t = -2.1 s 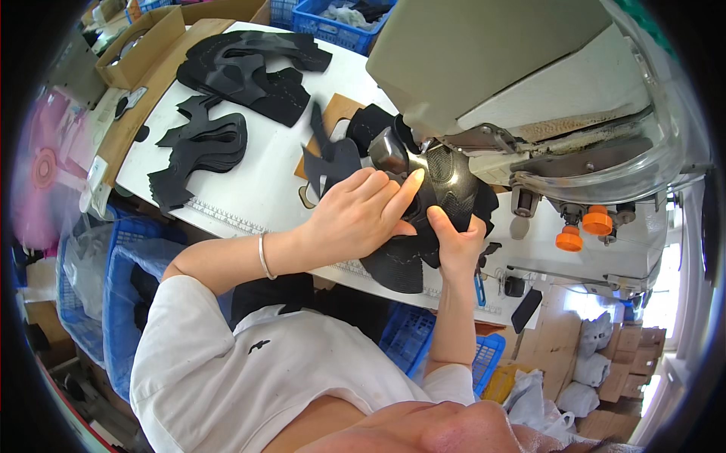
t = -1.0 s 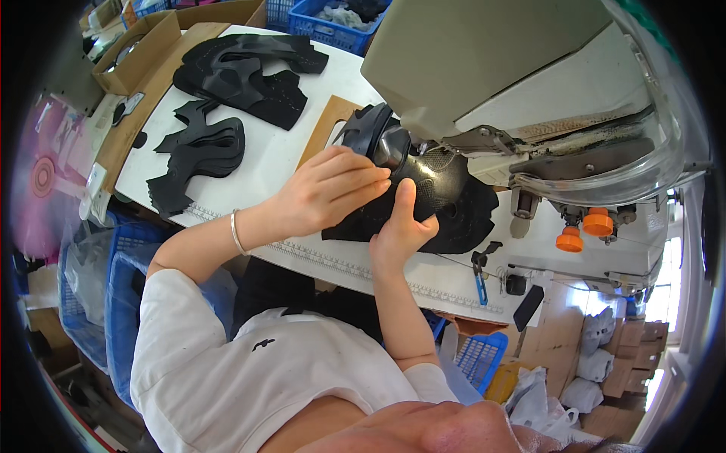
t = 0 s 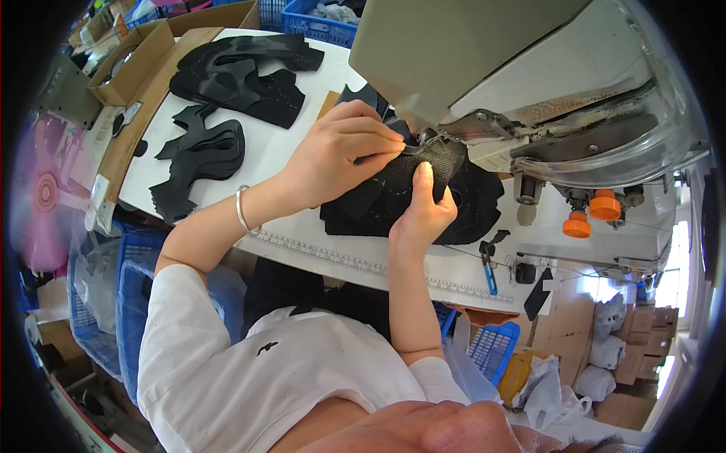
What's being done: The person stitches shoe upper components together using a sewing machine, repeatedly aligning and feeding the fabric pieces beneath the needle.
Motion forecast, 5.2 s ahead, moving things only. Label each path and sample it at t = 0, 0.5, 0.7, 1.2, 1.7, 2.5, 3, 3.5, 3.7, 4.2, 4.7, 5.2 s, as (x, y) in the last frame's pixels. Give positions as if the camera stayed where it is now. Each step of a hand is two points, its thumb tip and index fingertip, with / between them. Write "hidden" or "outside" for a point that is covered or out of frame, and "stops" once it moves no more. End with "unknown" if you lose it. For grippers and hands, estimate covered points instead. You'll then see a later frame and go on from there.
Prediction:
black mesh shoe upper: (406, 170) (410, 168) (408, 171) (412, 172) (414, 167) (419, 165) (410, 170) (400, 166) (408, 168) (410, 160) (413, 157) (407, 137)
left hand: (387, 156)/(397, 143) (393, 159)/(400, 145) (394, 165)/(403, 149) (397, 169)/(412, 153) (383, 175)/(403, 152) (389, 182)/(406, 160) (381, 174)/(408, 154) (364, 166)/(386, 157) (368, 171)/(385, 158) (370, 167)/(388, 156) (381, 166)/(397, 156) (392, 170)/(406, 155)
right hand: (423, 164)/(416, 177) (437, 158)/(429, 167) (443, 155)/(434, 167) (451, 135)/(444, 152) (396, 190)/(388, 182) (415, 178)/(409, 180) (419, 173)/(416, 168) (389, 172)/(388, 162) (386, 174)/(382, 166) (390, 171)/(387, 166) (391, 176)/(378, 192) (416, 172)/(408, 188)

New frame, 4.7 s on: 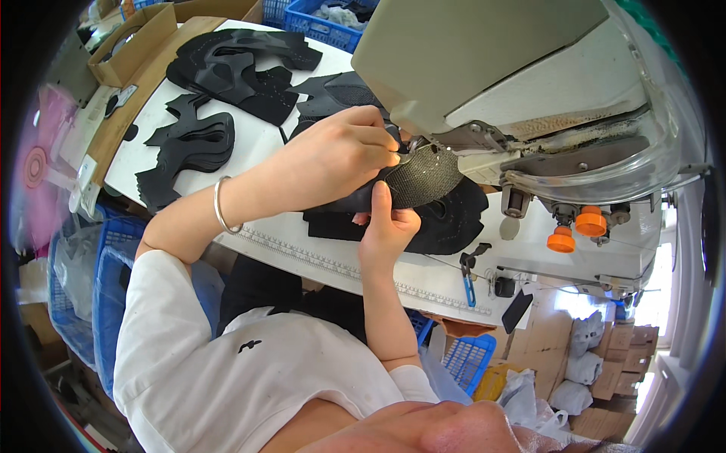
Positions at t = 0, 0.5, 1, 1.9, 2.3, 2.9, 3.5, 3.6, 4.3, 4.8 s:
black mesh shoe upper: (403, 164) (399, 144) (388, 168) (400, 172) (399, 166) (402, 174) (393, 174) (394, 173) (402, 171) (401, 177)
left hand: (371, 171)/(388, 162) (381, 175)/(397, 162) (357, 159)/(390, 152) (362, 160)/(393, 163) (361, 205)/(388, 188) (369, 218)/(382, 208) (360, 214)/(373, 204) (360, 211)/(374, 202) (371, 183)/(385, 172) (356, 165)/(388, 171)
right hand: (379, 182)/(365, 196) (405, 180)/(395, 195) (416, 169)/(417, 203) (434, 158)/(439, 171) (444, 216)/(445, 224) (435, 217)/(446, 230) (431, 217)/(424, 229) (435, 217)/(428, 234) (445, 196)/(441, 211) (435, 198)/(434, 223)

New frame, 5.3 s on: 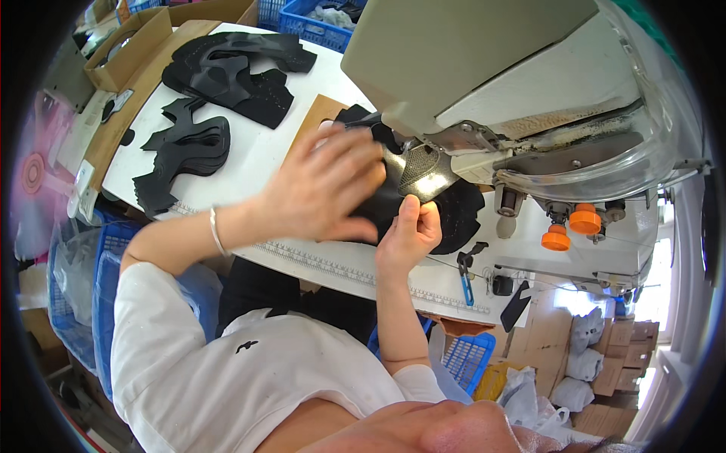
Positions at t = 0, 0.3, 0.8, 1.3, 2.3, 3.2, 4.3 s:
black mesh shoe upper: (395, 183) (387, 168) (379, 159) (365, 142) (391, 137) (421, 154) (268, 149)
left hand: (361, 197)/(374, 177) (375, 221)/(385, 211) (380, 207)/(392, 189) (391, 191)/(406, 175) (378, 178)/(393, 167) (390, 97)/(401, 88) (228, 92)/(210, 118)
right hand: (410, 195)/(406, 221) (413, 187)/(407, 212) (418, 170)/(414, 199) (438, 166)/(438, 158) (427, 204)/(424, 173) (435, 182)/(432, 152) (339, 209)/(339, 194)

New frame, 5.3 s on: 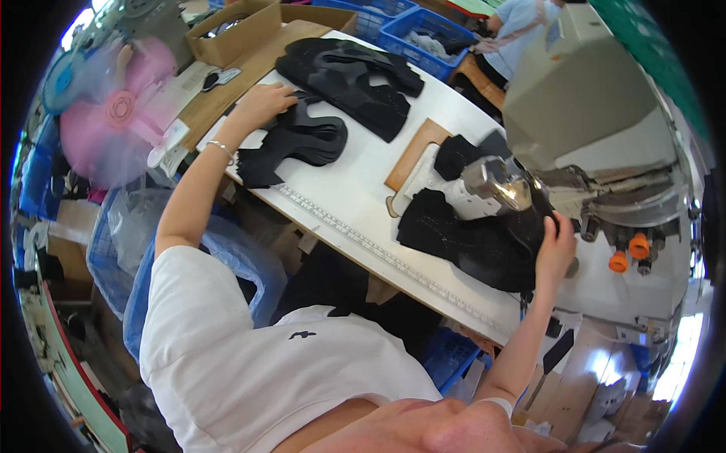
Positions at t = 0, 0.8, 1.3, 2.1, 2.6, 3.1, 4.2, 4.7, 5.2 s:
black curved shoe overlay piece: (295, 134) (499, 254) (504, 248) (510, 240) (516, 243) stops
left hand: (281, 109)/(292, 100) (470, 223)/(490, 214) (472, 219)/(490, 211) (491, 226)/(505, 201) (490, 223)/(499, 202) (498, 212)/(507, 199) (493, 207)/(492, 182) stops
right hand: (548, 219)/(555, 216) (520, 216)/(525, 218) (527, 216)/(529, 217) (537, 198)/(542, 191) (576, 196)/(576, 187) (548, 260)/(548, 251) (573, 410)/(572, 410) (574, 410)/(569, 409) (575, 404)/(566, 402)

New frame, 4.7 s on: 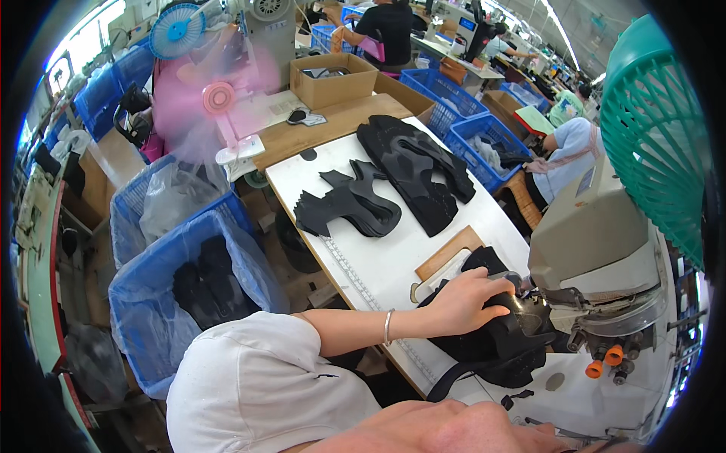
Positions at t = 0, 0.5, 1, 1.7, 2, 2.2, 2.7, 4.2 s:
right hand: outside outside outside outside outside outside (513, 375)/(509, 367) (502, 345)/(506, 357)

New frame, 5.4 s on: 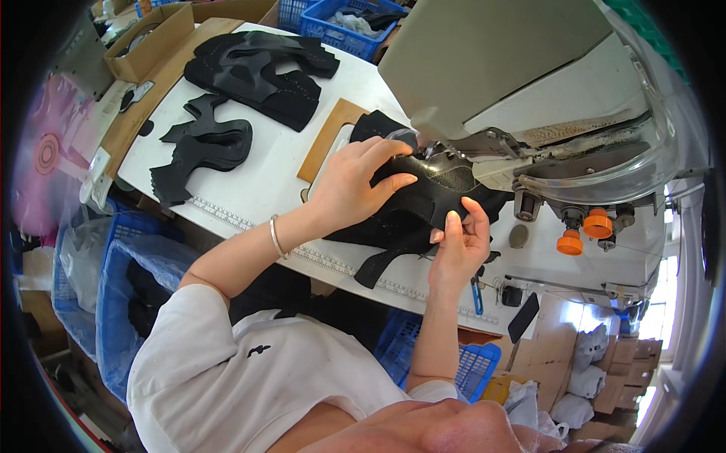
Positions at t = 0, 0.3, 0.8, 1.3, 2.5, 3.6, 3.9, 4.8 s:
black mesh shoe upper: (425, 196) (425, 196) (415, 190) (411, 190) (393, 219) (412, 231) (410, 224) (413, 222)
black curved shoe overlay piece: (437, 200) (442, 200) (438, 191) (444, 186) (421, 204) (443, 216) (430, 216) (433, 218)
left hand: (408, 181)/(404, 153) (404, 204)/(427, 195) (430, 219)/(440, 195) (427, 215)/(439, 190) (379, 172)/(402, 171) (397, 223)/(411, 219) (376, 206)/(397, 199) (389, 202)/(399, 200)
right hand: (451, 212)/(462, 198) (453, 211)/(463, 195) (454, 210)/(468, 192) (484, 184)/(491, 176) (444, 214)/(445, 209) (430, 236)/(429, 240) stops

